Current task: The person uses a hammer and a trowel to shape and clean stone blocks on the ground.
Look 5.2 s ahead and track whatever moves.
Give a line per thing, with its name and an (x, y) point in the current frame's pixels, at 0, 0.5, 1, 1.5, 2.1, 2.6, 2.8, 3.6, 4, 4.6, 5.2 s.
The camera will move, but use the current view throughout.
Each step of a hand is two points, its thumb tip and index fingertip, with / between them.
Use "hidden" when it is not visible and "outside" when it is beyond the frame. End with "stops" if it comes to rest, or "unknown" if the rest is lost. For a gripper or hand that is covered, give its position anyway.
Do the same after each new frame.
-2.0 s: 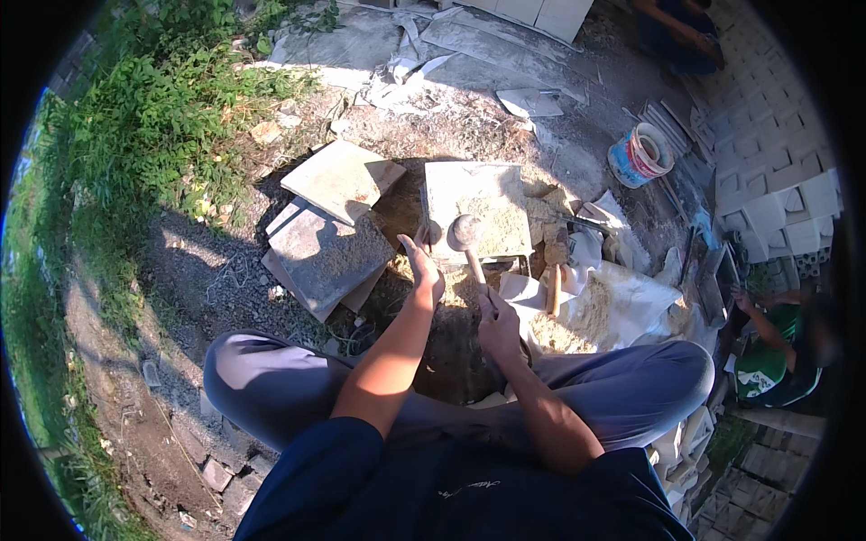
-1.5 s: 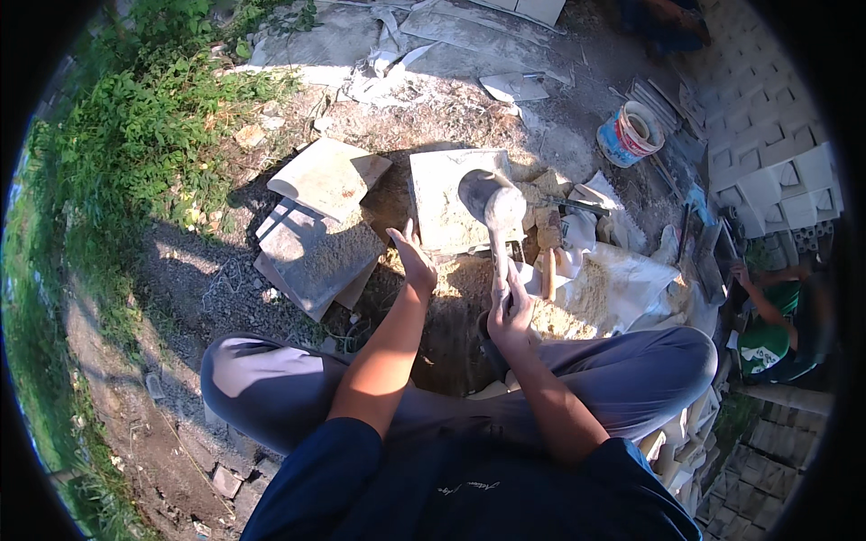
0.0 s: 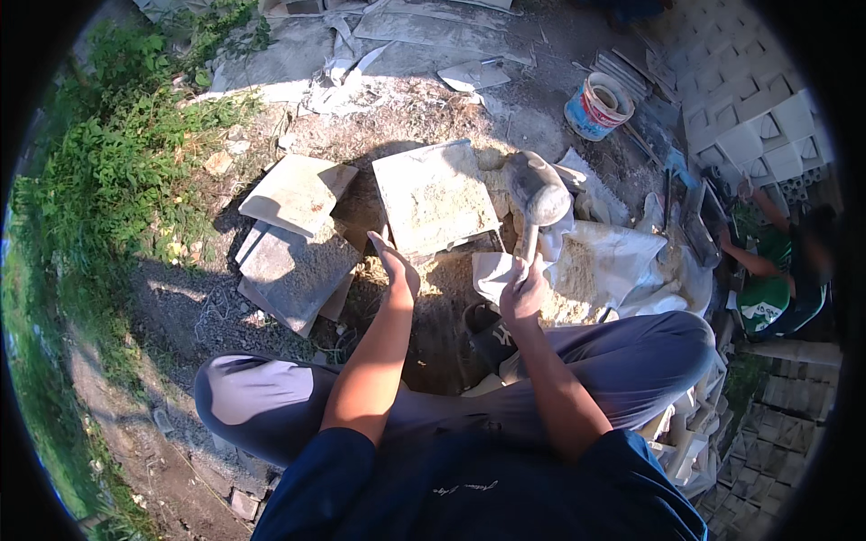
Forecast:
round-headed mallet with wooden handle: (533, 223) (493, 211) (516, 201) (504, 172) (485, 143) (470, 162) (490, 158) (466, 172) (478, 179) (510, 190) (502, 212)
left hand: (365, 232)/(385, 221) (367, 236)/(377, 231) (371, 231)/(379, 230) (407, 227)/(376, 203) (418, 222)/(396, 199) (422, 221)/(398, 198) (425, 220)/(399, 197) (418, 235)/(395, 197) (418, 236)/(396, 195) stops
right hand: (515, 263)/(515, 264) (500, 259)/(506, 268) (508, 238)/(513, 251) (498, 221)/(497, 239) (492, 193)/(498, 216) (486, 193)/(494, 215) (489, 197)/(494, 215) (484, 219)/(495, 234) (480, 236)/(490, 246) (503, 237)/(508, 245) (498, 258)/(502, 268)

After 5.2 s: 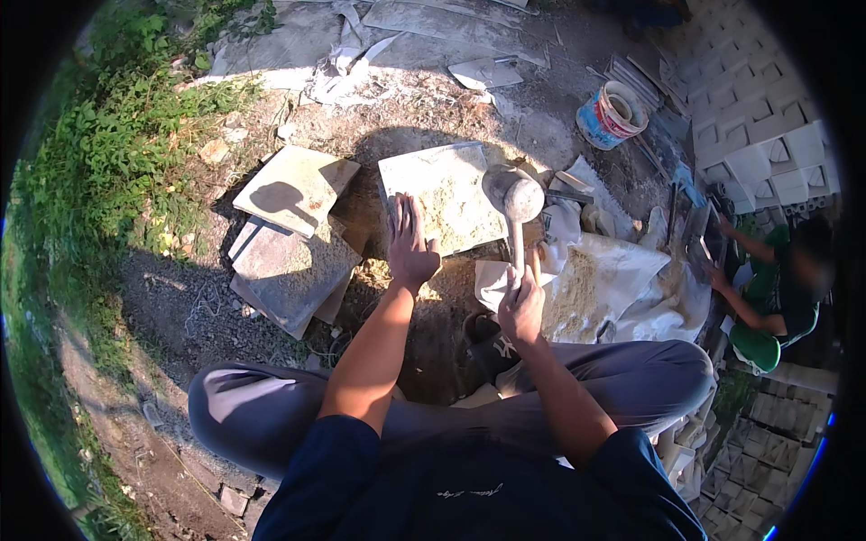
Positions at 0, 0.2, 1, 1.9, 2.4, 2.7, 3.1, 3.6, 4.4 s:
round-headed mallet with wooden handle: (516, 225) (493, 225) (457, 239) (475, 225) (498, 208) (503, 200) (457, 210) (471, 166) (436, 193)
left hand: (433, 243)/(409, 199) (424, 238)/(400, 197) (420, 230)/(392, 200) (418, 234)/(392, 199) (421, 237)/(395, 201) (421, 234)/(396, 199) (422, 233)/(396, 201) (417, 237)/(391, 206) (411, 237)/(390, 205)
right hand: (508, 272)/(511, 282) (495, 278)/(498, 287) (481, 277)/(491, 277) (482, 260)/(490, 268) (496, 254)/(503, 269) (497, 245)/(503, 255) (479, 247)/(490, 260) (477, 217)/(487, 230) (461, 242)/(475, 257)

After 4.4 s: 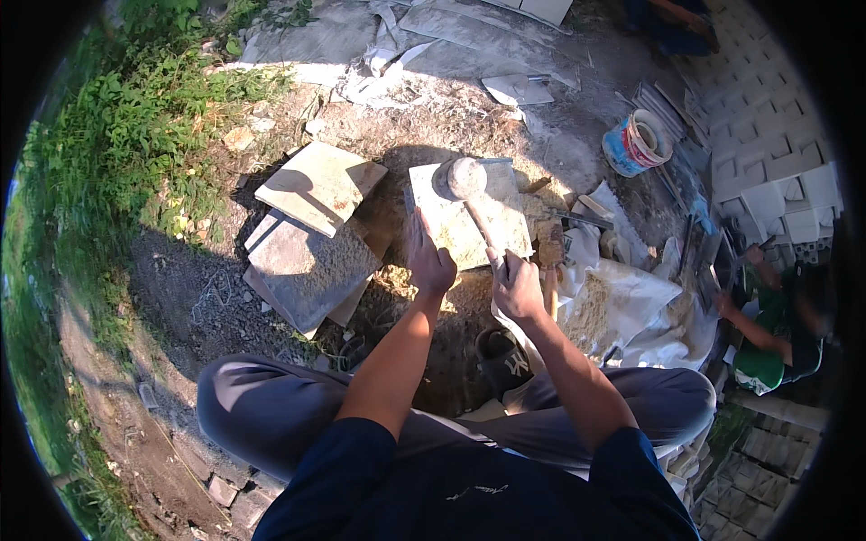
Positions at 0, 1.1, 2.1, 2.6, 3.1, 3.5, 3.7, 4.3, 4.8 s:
round-headed mallet with wooden handle: (471, 203) (485, 254) (528, 207) (516, 198) (514, 192) (518, 200) (508, 217) (466, 215) (455, 203)
left hand: (439, 244)/(422, 209) (418, 229)/(407, 211) (414, 224)/(418, 236) (417, 232)/(424, 245) (421, 228)/(427, 239) (421, 228)/(429, 242) (420, 227)/(429, 241) (423, 226)/(430, 239) (418, 230)/(431, 252)
right hand: (491, 255)/(502, 271) (506, 291)/(514, 297) (527, 219)/(527, 221) (514, 210)/(515, 208) (511, 205)/(508, 201) (508, 216)/(510, 215) (506, 232)/(508, 229) (477, 231)/(480, 231) (458, 226)/(461, 228)

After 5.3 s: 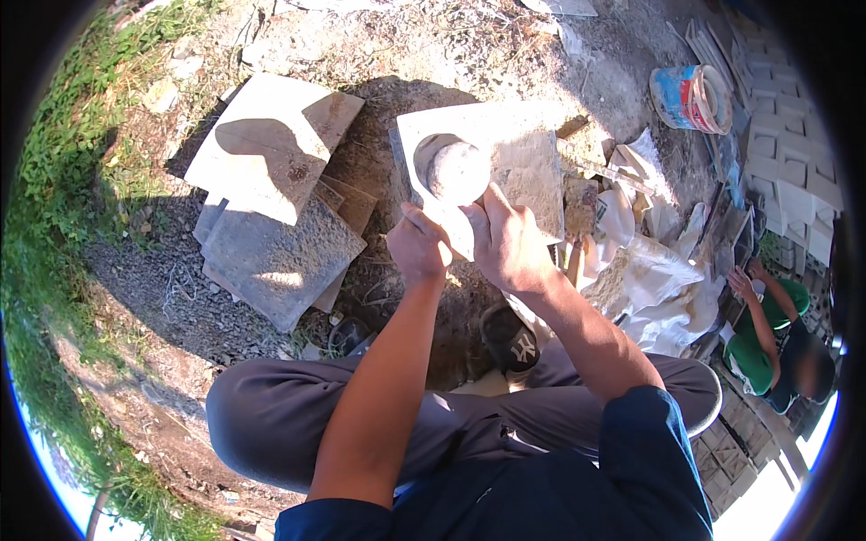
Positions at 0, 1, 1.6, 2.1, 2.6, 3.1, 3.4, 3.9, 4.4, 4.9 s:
round-headed mallet with wooden handle: (459, 179) (511, 237) (539, 233) (530, 227) (450, 195) (462, 232) (521, 215) (553, 229) (513, 233) (461, 173)
left hand: (410, 201)/(429, 223) (408, 166)/(393, 190) (421, 170)/(385, 184) (386, 167)/(412, 193) (348, 212)/(416, 180) (348, 218)/(409, 192) (424, 196)/(454, 183) (472, 237)/(415, 181) (465, 244)/(421, 191) (441, 243)/(407, 196)
right hand: (462, 213)/(467, 204) (512, 247)/(513, 244) (528, 241)/(524, 250) (513, 232)/(516, 237) (438, 205)/(437, 191) (462, 237)/(463, 242) (509, 225)/(504, 233) (539, 241)/(536, 246) (497, 265)/(502, 238) (465, 208)/(468, 208)

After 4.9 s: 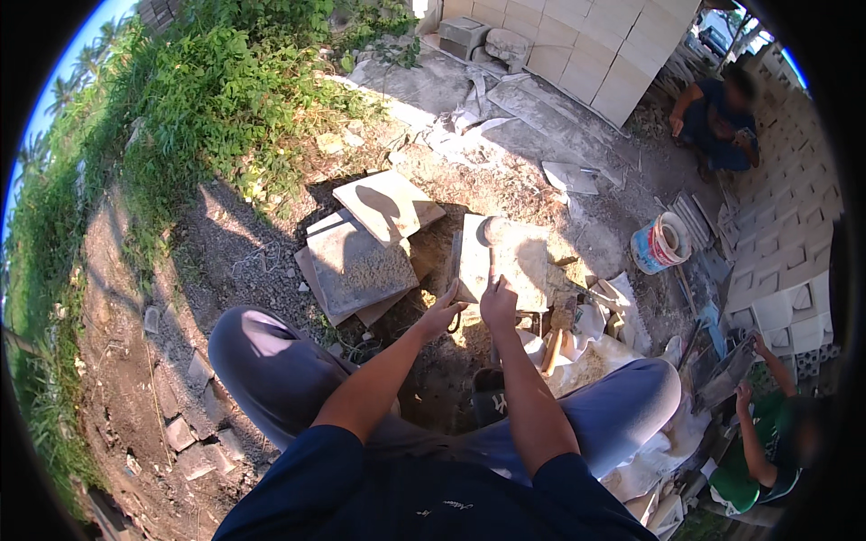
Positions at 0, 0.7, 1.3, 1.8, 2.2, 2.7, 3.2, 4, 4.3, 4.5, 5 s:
round-headed mallet with wooden handle: (494, 250) (511, 236) (536, 301) (535, 299) (567, 313) (550, 324) stops
rusty square-bladed trowel: (559, 329) (559, 329) (559, 329) (559, 329) (559, 329) (559, 329) (559, 329) (628, 348) (593, 409) (569, 415) (571, 414)
white woven sack: (591, 365) (591, 365) (591, 365) (591, 365) (591, 365) (591, 365) (596, 385) (588, 391) stops
left hand: (468, 305)/(455, 276) (459, 297)/(460, 282) (471, 296)/(467, 293) (458, 290)/(442, 270) (497, 311)/(499, 275) (493, 315)/(494, 285) (499, 317)/(498, 291) (522, 387)/(533, 376) (545, 388)/(563, 351) (531, 373)/(548, 348) (544, 363)/(543, 354)
right hand: (491, 274)/(491, 284) (506, 263)/(500, 271) (530, 321)/(521, 342) (520, 329)/(526, 320) (555, 325)/(552, 336) (569, 321)/(567, 323) (560, 346)/(563, 347) (602, 381)/(608, 378) (566, 426)/(563, 429) (538, 435)/(542, 433) (538, 433)/(547, 429)

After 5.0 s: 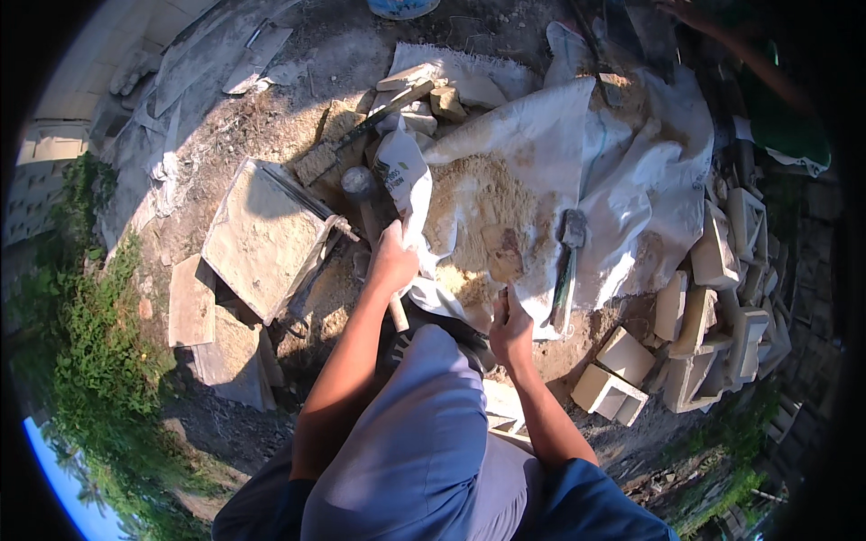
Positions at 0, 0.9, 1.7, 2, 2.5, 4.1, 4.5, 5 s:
rusty square-bladed trowel: (503, 260) (475, 264) (278, 231) (216, 229) (208, 187) (329, 106) (357, 95) (364, 72)
white woven sack: (487, 216) (501, 205) (412, 207) stops
flat dark metal bar: (390, 107) (390, 107) (390, 107) (390, 107) (390, 107) (390, 107) (376, 126) (380, 96)
left hand: (414, 244)/(408, 233) (438, 257)/(417, 234) (249, 275)/(247, 251) (221, 260)/(231, 230) (273, 192)/(242, 190) (355, 275)/(346, 254) (361, 144)/(363, 131) (366, 121)/(357, 113)
right hand: (500, 302)/(508, 284) (477, 283)/(468, 288) (365, 243)/(370, 227) (277, 247)/(274, 217) (285, 199)/(280, 166) (387, 132)/(388, 105) (413, 133)/(411, 117) (424, 125)/(435, 104)

